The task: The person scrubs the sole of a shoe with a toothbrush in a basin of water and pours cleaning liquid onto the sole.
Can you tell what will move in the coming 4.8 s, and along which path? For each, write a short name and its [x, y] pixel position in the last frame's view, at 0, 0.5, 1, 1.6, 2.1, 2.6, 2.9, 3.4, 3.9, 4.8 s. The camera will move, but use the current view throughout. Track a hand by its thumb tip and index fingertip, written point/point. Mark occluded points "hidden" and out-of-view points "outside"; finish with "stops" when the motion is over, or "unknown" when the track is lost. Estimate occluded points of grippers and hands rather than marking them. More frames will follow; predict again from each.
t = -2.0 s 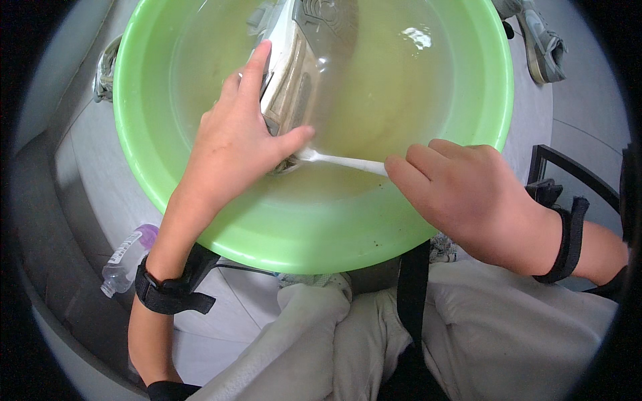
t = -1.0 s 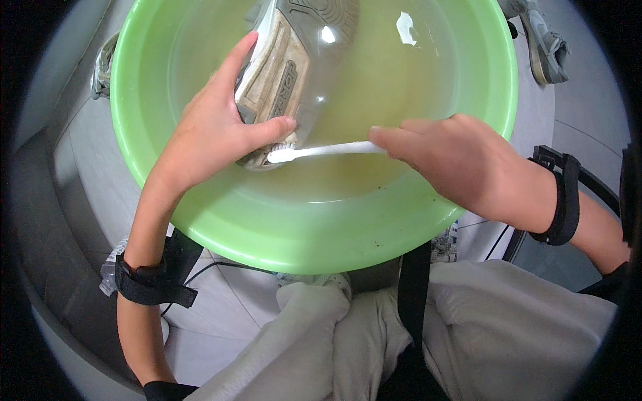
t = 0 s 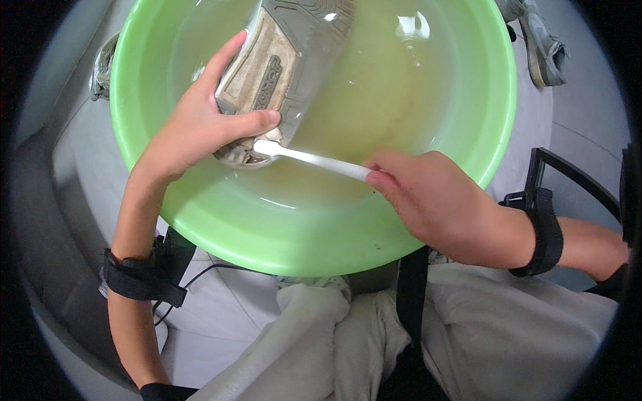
grey and white sneaker: [286, 58] [294, 55] [304, 54] [298, 52] [294, 53] [294, 53] [293, 53] [294, 55] [300, 41] [288, 48]
white toothbrush: [351, 170] [372, 165] [413, 139] [388, 165] [397, 156] [380, 155] [393, 153] [391, 149] [407, 147] [379, 160]
left hand: [272, 118]/[249, 38] [288, 119]/[252, 38] [300, 116]/[265, 29] [294, 120]/[258, 32] [291, 120]/[257, 33] [292, 121]/[256, 33] [293, 120]/[256, 35] [292, 118]/[254, 37] [290, 115]/[253, 29] [274, 117]/[246, 32]
right hand: [381, 195]/[380, 190] [419, 183]/[411, 178] [459, 160]/[423, 130] [432, 172]/[384, 147] [432, 182]/[391, 143] [438, 186]/[395, 140] [441, 182]/[403, 141] [449, 182]/[414, 141] [449, 184]/[406, 140] [429, 193]/[401, 158]

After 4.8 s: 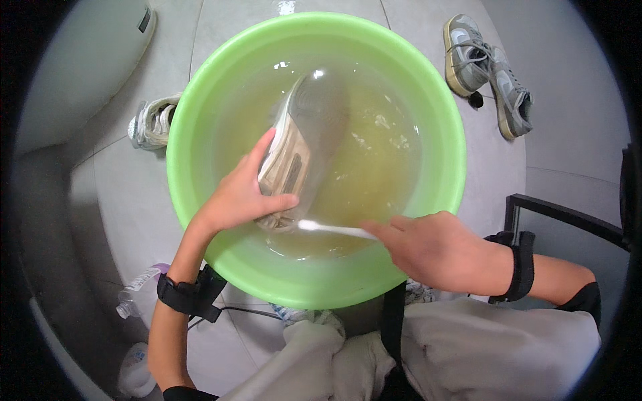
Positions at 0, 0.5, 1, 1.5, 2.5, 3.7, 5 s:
grey and white sneaker: [303, 148] [305, 150] [312, 166] [319, 165] [309, 177] [306, 167] [305, 161]
white toothbrush: [367, 234] [367, 235] [372, 169] [355, 177] [350, 180] [339, 188] [364, 237]
left hand: [294, 202]/[270, 130] [301, 196]/[271, 140] [296, 219]/[277, 159] [300, 242]/[309, 195] [287, 233]/[288, 221] [295, 222]/[266, 149] [296, 222]/[266, 159]
right hand: [402, 252]/[380, 231] [402, 251]/[386, 233] [406, 196]/[390, 175] [382, 201]/[365, 179] [372, 202]/[356, 183] [356, 215]/[342, 194] [409, 253]/[378, 222]

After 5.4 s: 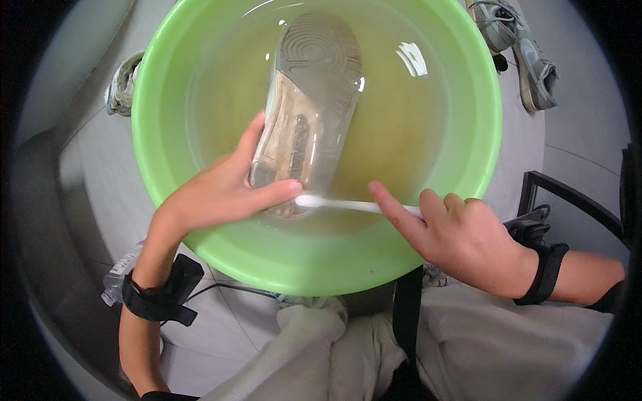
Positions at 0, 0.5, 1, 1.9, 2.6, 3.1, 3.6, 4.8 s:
grey and white sneaker: [309, 114] [315, 119] [322, 112] [323, 107] [321, 107] [319, 107] [309, 106] [299, 104]
white toothbrush: [377, 208] [414, 202] [415, 198] [423, 187] [422, 188] [430, 192] [392, 197] [375, 182]
left hand: [297, 189]/[262, 117] [304, 192]/[265, 122] [323, 187]/[274, 108] [323, 179]/[276, 102] unknown
right hand: [433, 221]/[379, 186] [459, 223]/[425, 182] [454, 218]/[420, 185] [453, 202]/[433, 185] [458, 207]/[443, 195] [458, 198]/[446, 187] [436, 214]/[397, 181] [422, 193]/[382, 162]

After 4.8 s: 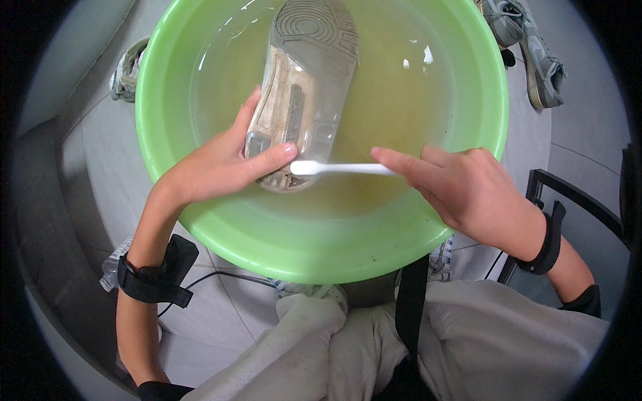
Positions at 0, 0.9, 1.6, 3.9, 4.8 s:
grey and white sneaker: [304, 88] [323, 99] [318, 101] [298, 105] [306, 108]
white toothbrush: [379, 168] [322, 164] [324, 169] [291, 130] [440, 182]
left hand: [295, 151]/[260, 93] [315, 139]/[273, 108] [314, 152]/[279, 114] [318, 198]/[295, 141] [318, 185]/[272, 125]
right hand: [427, 182]/[387, 147] [354, 179]/[368, 161] [356, 173]/[359, 164] [315, 179]/[328, 132] [479, 203]/[440, 174]

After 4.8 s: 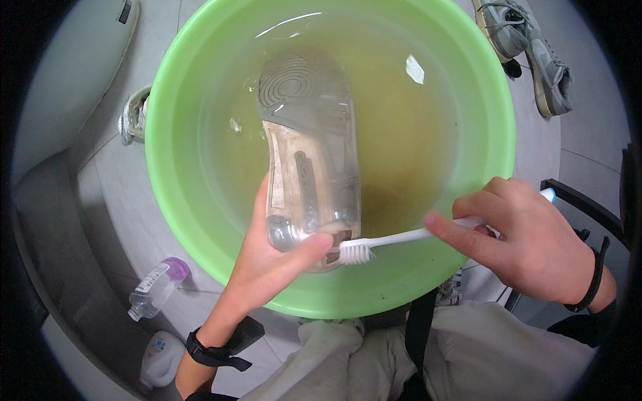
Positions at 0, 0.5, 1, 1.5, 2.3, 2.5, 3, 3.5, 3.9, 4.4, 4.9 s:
grey and white sneaker: [312, 156] [312, 155] [309, 155] [312, 154] [326, 156] [329, 158] stops
white toothbrush: [441, 229] [441, 235] [444, 214] [432, 247] [428, 221] [426, 231] [443, 239] [426, 237] [437, 243] [467, 212] [466, 210]
left hand: [327, 236]/[281, 172] [324, 236]/[286, 170] [325, 233]/[289, 160] [326, 229]/[290, 158] [325, 221]/[279, 167] [325, 223]/[281, 170] [323, 220]/[285, 167] [323, 221]/[288, 170] [325, 223]/[289, 172] [327, 221]/[291, 169] [308, 211]/[291, 168]
right hand: [480, 245]/[441, 223] [474, 255]/[449, 242] [482, 240]/[457, 229] [476, 257]/[421, 247] [465, 214]/[421, 208] [445, 232]/[430, 230] [461, 234]/[469, 254] [449, 238]/[455, 233] [457, 239]/[470, 254] [488, 219]/[498, 209] [490, 220]/[482, 214]

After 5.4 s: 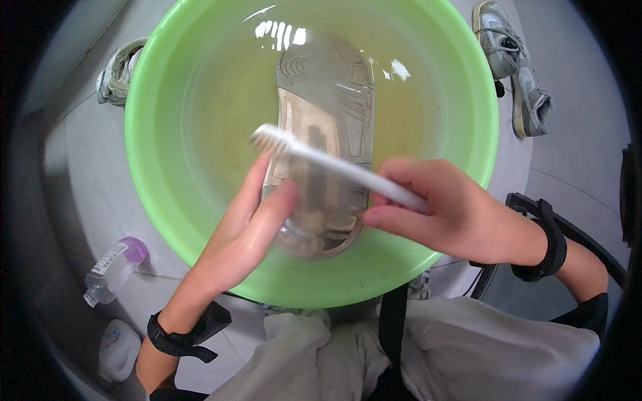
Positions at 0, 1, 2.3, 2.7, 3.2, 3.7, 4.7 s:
grey and white sneaker: [323, 140] [306, 101] [302, 113] [304, 112] [306, 110] [305, 111] [294, 143]
white toothbrush: [369, 180] [386, 234] [397, 237] [403, 230] [398, 231] [411, 221] [435, 235]
left hand: [289, 183]/[278, 148] [300, 176]/[271, 98] [300, 171]/[251, 105] [300, 171]/[253, 105] [303, 171]/[258, 104] [302, 170]/[256, 103] [243, 168]/[265, 153]
right hand: [374, 216]/[378, 201] [401, 241]/[367, 218] [399, 244]/[373, 220] [397, 238]/[374, 209] [407, 226]/[382, 207] [404, 226]/[378, 205] [456, 246]/[419, 214]

